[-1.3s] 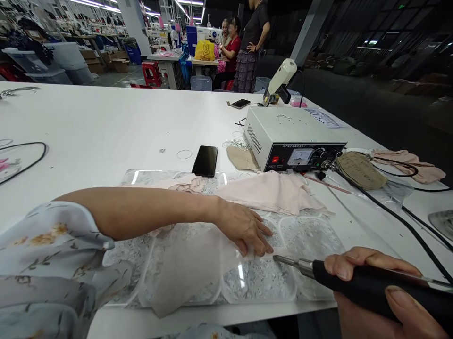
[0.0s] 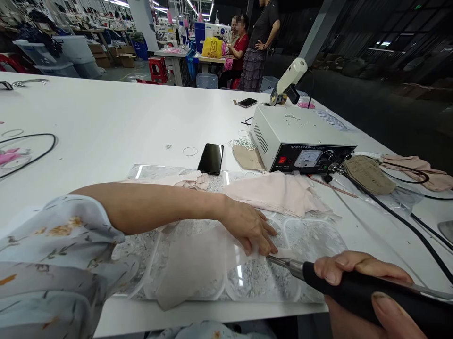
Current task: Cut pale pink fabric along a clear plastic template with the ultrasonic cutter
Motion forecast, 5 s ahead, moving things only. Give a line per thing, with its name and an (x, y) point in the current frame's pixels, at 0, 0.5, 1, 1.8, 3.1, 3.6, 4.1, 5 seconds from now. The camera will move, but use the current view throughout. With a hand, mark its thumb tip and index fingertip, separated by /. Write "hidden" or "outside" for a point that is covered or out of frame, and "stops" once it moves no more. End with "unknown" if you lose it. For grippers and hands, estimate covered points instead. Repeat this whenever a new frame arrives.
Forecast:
black handheld ultrasonic cutter: (362, 289) (357, 290) (349, 292) (370, 297) (387, 304) (420, 322) (431, 327) (407, 291)
sheer pale pink fabric piece: (202, 258) (201, 259) (201, 259) (202, 262) (236, 244) (262, 261) (267, 276) (257, 268)
left hand: (249, 255)/(253, 262) (250, 258)/(254, 261) (249, 259)/(255, 261) (260, 252)/(270, 250) (241, 272)/(252, 266) (246, 281)/(257, 263) (249, 281)/(261, 272) (245, 249)/(247, 257)
right hand: (371, 285)/(363, 277) (376, 293)/(360, 281) (365, 290)/(353, 279) (389, 297)/(380, 285) (388, 296)/(381, 280) (442, 318)/(423, 296) (426, 311)/(406, 292) (377, 269)/(365, 251)

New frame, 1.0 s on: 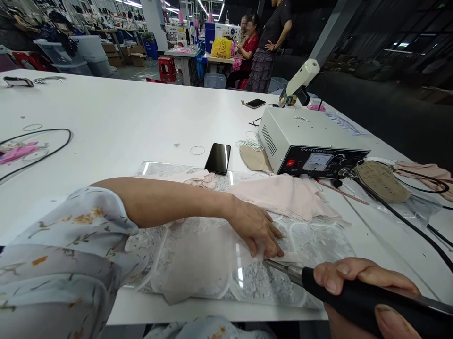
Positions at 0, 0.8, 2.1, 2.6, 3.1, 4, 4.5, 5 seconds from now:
black handheld ultrasonic cutter: (361, 298) (382, 305) (400, 314) (436, 334) outside (422, 302) (430, 306) (437, 308)
sheer pale pink fabric piece: (206, 256) (208, 259) (242, 244) (267, 262) (273, 277) (262, 269) stops
left hand: (254, 259)/(260, 262) (266, 253)/(276, 251) (247, 272)/(257, 266) (251, 280)/(262, 264) (255, 280)/(267, 272) (250, 249)/(252, 258) stops
right hand: (378, 297)/(365, 286) (403, 306)/(393, 293) (402, 306)/(394, 289) outside/(439, 308) (443, 324)/(421, 303) (390, 277)/(377, 258) (402, 283)/(392, 265) (413, 282)/(410, 269)

